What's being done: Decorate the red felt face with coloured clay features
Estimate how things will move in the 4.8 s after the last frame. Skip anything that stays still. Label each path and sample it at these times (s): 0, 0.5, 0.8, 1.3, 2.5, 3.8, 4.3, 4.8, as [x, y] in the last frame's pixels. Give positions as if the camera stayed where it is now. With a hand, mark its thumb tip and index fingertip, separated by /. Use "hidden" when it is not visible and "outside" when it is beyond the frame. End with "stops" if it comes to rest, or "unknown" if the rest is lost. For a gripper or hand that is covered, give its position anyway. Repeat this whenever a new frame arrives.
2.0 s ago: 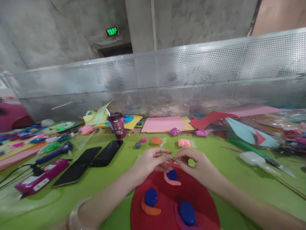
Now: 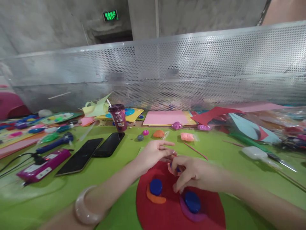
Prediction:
pink plastic sculpting tool: [196, 151] [196, 151] [196, 151] [196, 151] [196, 151] hidden [188, 155] [185, 169]
left hand: [175, 150]/[176, 145] [174, 151]/[175, 146] [175, 152]/[175, 147] [173, 152]/[176, 147] [174, 151]/[175, 147] [170, 146]/[171, 143] [167, 146]/[168, 139] [174, 169]/[176, 137]
right hand: [179, 187]/[174, 195] [179, 185]/[173, 196] [179, 186]/[175, 196] [178, 185]/[174, 192] [187, 187]/[186, 197] unknown

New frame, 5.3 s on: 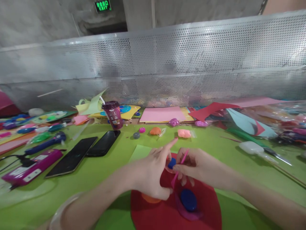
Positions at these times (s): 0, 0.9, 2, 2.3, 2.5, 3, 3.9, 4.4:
left hand: [171, 196]/[174, 139] [171, 196]/[176, 140] [171, 194]/[177, 141] [171, 192]/[176, 139] [171, 195]/[178, 141] stops

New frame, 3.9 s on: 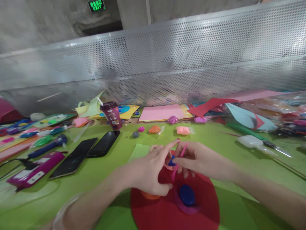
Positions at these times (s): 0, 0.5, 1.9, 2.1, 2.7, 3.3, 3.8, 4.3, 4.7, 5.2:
pink plastic sculpting tool: [178, 163] [177, 165] hidden hidden hidden hidden hidden hidden [201, 140] [201, 140]
left hand: [171, 189]/[177, 141] [170, 188]/[175, 139] [167, 149]/[169, 127] [169, 148]/[164, 125] [175, 150]/[169, 129] [173, 147]/[172, 129] [172, 147]/[172, 130] stops
right hand: [173, 161]/[178, 165] [172, 166]/[178, 166] [206, 141]/[193, 137] [183, 144]/[177, 139] [180, 148]/[173, 154] [178, 150]/[172, 150] [180, 147]/[174, 148] [180, 149]/[174, 153] [178, 151]/[173, 152] [178, 151]/[176, 154]

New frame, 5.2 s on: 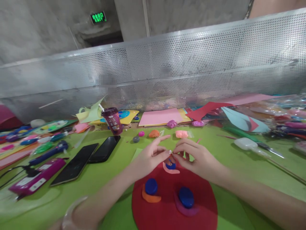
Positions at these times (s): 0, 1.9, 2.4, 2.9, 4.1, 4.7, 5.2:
left hand: [172, 151]/[171, 136] [168, 157]/[172, 152] [168, 157]/[172, 152] [167, 158]/[171, 152] [166, 155]/[167, 146] stops

